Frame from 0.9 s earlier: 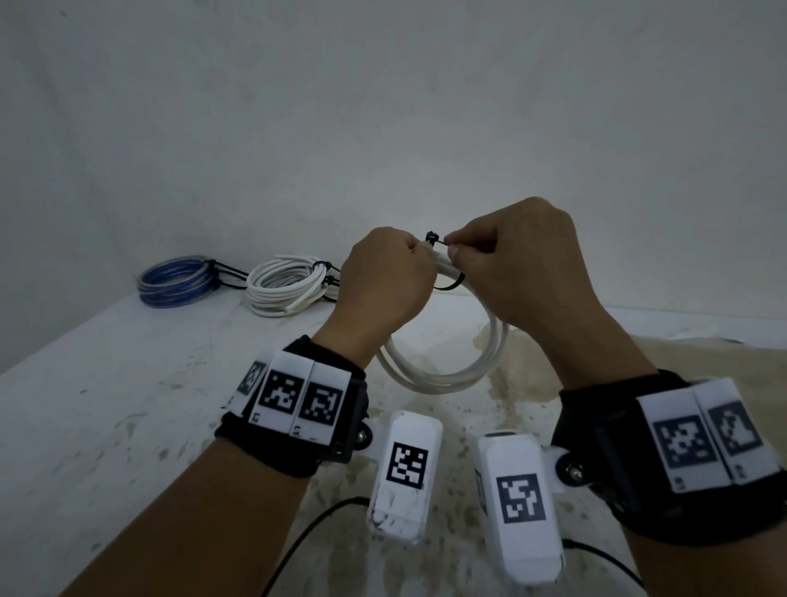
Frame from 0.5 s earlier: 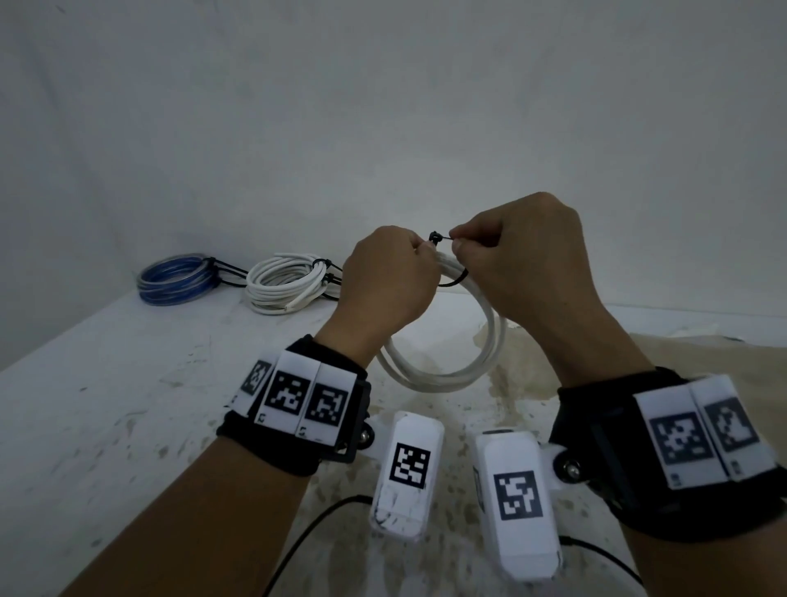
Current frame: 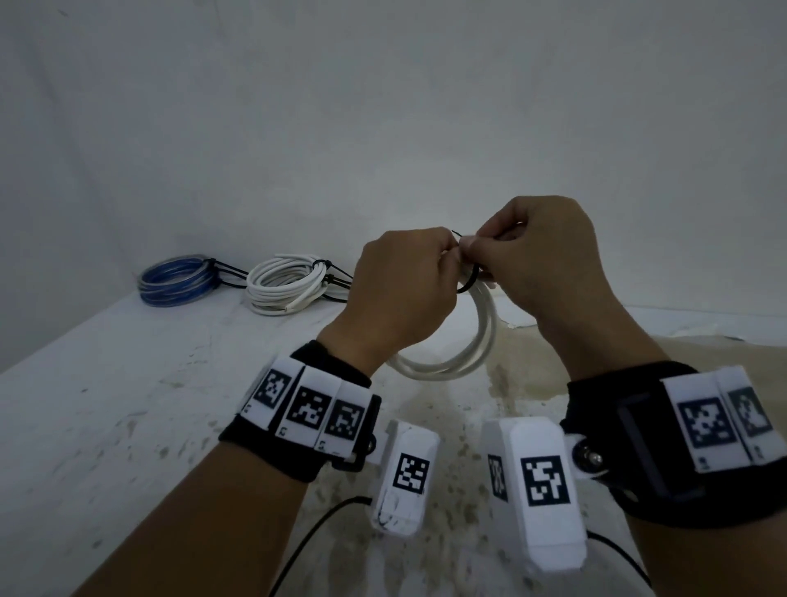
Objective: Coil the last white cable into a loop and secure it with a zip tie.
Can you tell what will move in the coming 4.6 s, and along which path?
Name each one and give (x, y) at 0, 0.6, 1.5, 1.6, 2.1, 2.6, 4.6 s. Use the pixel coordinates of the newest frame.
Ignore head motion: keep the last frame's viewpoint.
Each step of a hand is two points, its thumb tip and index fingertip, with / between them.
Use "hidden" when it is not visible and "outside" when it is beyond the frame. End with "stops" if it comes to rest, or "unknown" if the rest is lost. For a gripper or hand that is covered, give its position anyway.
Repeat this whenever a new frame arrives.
white cable coil: (438, 318) (482, 333) (494, 347) (493, 349) (486, 323) (502, 320) (272, 263)
black zip tie: (469, 265) (496, 235) (491, 235) (492, 238) (504, 220) (519, 219) hidden
left hand: (458, 241)/(459, 260) (483, 245)/(484, 280) (468, 257)/(476, 285) (466, 258)/(475, 287) (469, 230)/(499, 242) (490, 229)/(508, 244) (194, 282)/(185, 304)
right hand: (460, 237)/(471, 241) (495, 209)/(492, 236) (471, 251)/(477, 248) (477, 255)/(480, 254) (493, 213)/(501, 244) (507, 207)/(505, 238) (300, 251)/(299, 259)

